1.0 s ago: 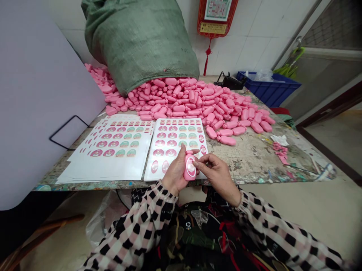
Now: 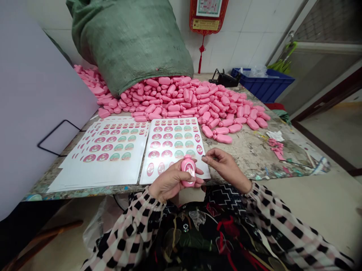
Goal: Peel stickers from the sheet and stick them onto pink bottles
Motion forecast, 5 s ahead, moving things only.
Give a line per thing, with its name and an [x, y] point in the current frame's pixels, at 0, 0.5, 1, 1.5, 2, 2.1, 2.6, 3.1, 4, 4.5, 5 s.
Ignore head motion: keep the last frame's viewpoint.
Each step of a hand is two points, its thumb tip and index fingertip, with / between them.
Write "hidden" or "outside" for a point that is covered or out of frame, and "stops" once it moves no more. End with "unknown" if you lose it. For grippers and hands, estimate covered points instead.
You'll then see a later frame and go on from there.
pink plastic bottle: [188, 172] [176, 187] [101, 231] hidden hidden hidden hidden hidden hidden hidden hidden
pink plastic bottle: [223, 139] [223, 139] [221, 138] [198, 161] [176, 183] [173, 175] [184, 167] [185, 167] [184, 169] [183, 167] [186, 167]
pink oval sticker: [189, 170] [176, 187] [102, 230] hidden hidden hidden hidden hidden hidden hidden hidden
left hand: [197, 179]/[197, 164] [187, 192]/[184, 175] [113, 231]/[106, 224] [157, 199]/[165, 187] [184, 178]/[188, 173] [185, 176]/[184, 173] [189, 172]/[186, 169] [191, 172]/[188, 167] [191, 178]/[191, 161] [176, 151]/[189, 156] [180, 152]/[193, 157]
right hand: [201, 162]/[204, 159] [192, 158]/[194, 153] [224, 143]/[223, 138] [200, 165]/[199, 157] [200, 180]/[195, 175] [205, 167]/[201, 167] [201, 161]/[201, 162] [201, 164]/[201, 166] [202, 165]/[204, 169] [198, 162]/[201, 165] [193, 163]/[196, 167]

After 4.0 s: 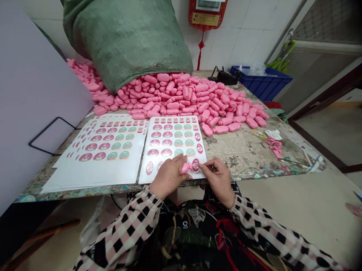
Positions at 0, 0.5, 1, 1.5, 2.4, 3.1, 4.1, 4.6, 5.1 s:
pink plastic bottle: [184, 169] [184, 167] [186, 167] [186, 168] [113, 210] hidden hidden hidden hidden
pink plastic bottle: [207, 130] [207, 130] [207, 130] [207, 130] [206, 129] [190, 155] [193, 151] stops
pink oval sticker: [196, 165] [190, 165] [187, 166] [187, 167] [110, 220] hidden hidden hidden hidden
left hand: [191, 178]/[191, 160] [177, 151]/[189, 156] [180, 151]/[193, 156] [196, 166]/[193, 158] [114, 203]/[120, 201] [172, 174]/[173, 163] [198, 157]/[196, 145] stops
right hand: [203, 165]/[204, 168] [199, 162]/[202, 165] [194, 163]/[197, 167] [196, 166]/[198, 169] [208, 133]/[208, 129] [197, 157]/[192, 152] [206, 144]/[206, 146] [206, 145]/[207, 147] [206, 147]/[207, 149]

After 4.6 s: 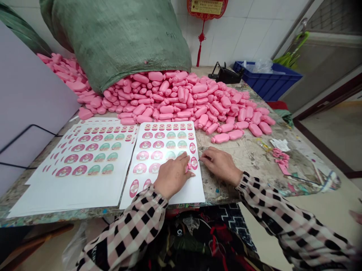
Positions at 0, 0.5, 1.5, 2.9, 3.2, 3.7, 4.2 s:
pink plastic bottle: [187, 168] [186, 168] [187, 168] [176, 183] [177, 184] [178, 188] [178, 197]
pink oval sticker: [194, 163] [194, 163] [195, 162] [179, 180] [179, 182] [180, 185] [182, 189]
left hand: [193, 174]/[191, 157] [193, 174]/[191, 157] [193, 174]/[191, 156] [167, 157]/[187, 162] [166, 158]/[188, 163] [173, 162]/[190, 167] [192, 204]/[191, 184]
right hand: [203, 158]/[203, 160] [202, 161]/[203, 163] [201, 157]/[202, 160] [185, 178]/[191, 179] [184, 181]/[190, 183] [185, 182]/[191, 184] [195, 178]/[200, 174]

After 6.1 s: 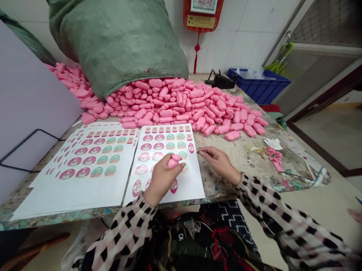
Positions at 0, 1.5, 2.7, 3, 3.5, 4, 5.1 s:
pink plastic bottle: [174, 161] [186, 151] [187, 151] [187, 151] [187, 151] [186, 151] [173, 154]
left hand: [185, 164]/[181, 162] [191, 157]/[189, 147] [192, 156]/[190, 145] [192, 157]/[190, 145] [192, 157]/[190, 146] [192, 157]/[190, 147] [176, 140]/[182, 142]
right hand: [202, 153]/[198, 153] [197, 144]/[198, 145] [194, 141]/[196, 143] [195, 144]/[197, 146] [197, 150]/[198, 152] stops

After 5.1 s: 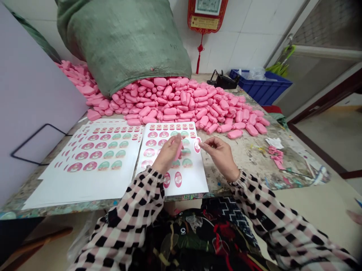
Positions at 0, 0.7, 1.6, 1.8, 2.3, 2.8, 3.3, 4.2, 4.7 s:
pink plastic bottle: [179, 149] [183, 159] [183, 167] [188, 168] [131, 206] hidden hidden hidden hidden
pink plastic bottle: [235, 134] [235, 134] [235, 134] [235, 134] [233, 135] [230, 139] [184, 216] [170, 184] [171, 183]
pink oval sticker: [197, 145] [184, 159] [185, 166] [190, 168] [128, 210] hidden hidden hidden hidden
left hand: [182, 136]/[186, 139] [173, 142]/[191, 147] [192, 171]/[189, 158] [199, 175]/[196, 161] [135, 197]/[137, 189] [98, 246]/[95, 247] [188, 225]/[193, 204] [173, 189]/[171, 178] [173, 189]/[171, 178]
right hand: [201, 144]/[204, 147] [189, 158]/[192, 160] [200, 160]/[202, 161] [198, 161]/[202, 152] [231, 137]/[230, 133] [228, 142]/[231, 141] [188, 212]/[184, 203] [185, 172]/[186, 172] [186, 172]/[186, 172]

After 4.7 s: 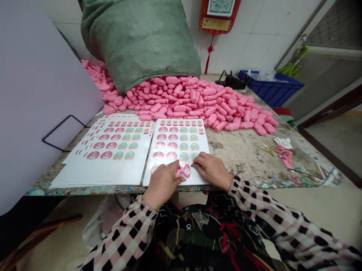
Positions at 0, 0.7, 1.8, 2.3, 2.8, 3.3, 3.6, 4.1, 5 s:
pink plastic bottle: [180, 173] [180, 173] [181, 173] [181, 173] [180, 174] [180, 175] [179, 176] [179, 174] [159, 178]
left hand: [182, 178]/[180, 169] [184, 178]/[182, 164] [185, 177]/[183, 163] [185, 177]/[183, 164] [184, 180]/[184, 165] [185, 180]/[183, 166] [184, 179]/[184, 166] [184, 181]/[184, 164] [156, 159]/[172, 159]
right hand: [194, 164]/[194, 165] [196, 170]/[195, 172] [192, 163]/[193, 164] [195, 171]/[196, 173] [195, 176]/[194, 177] [197, 173]/[197, 174] [196, 169]/[196, 171] [192, 169]/[196, 171] [194, 165]/[199, 168]

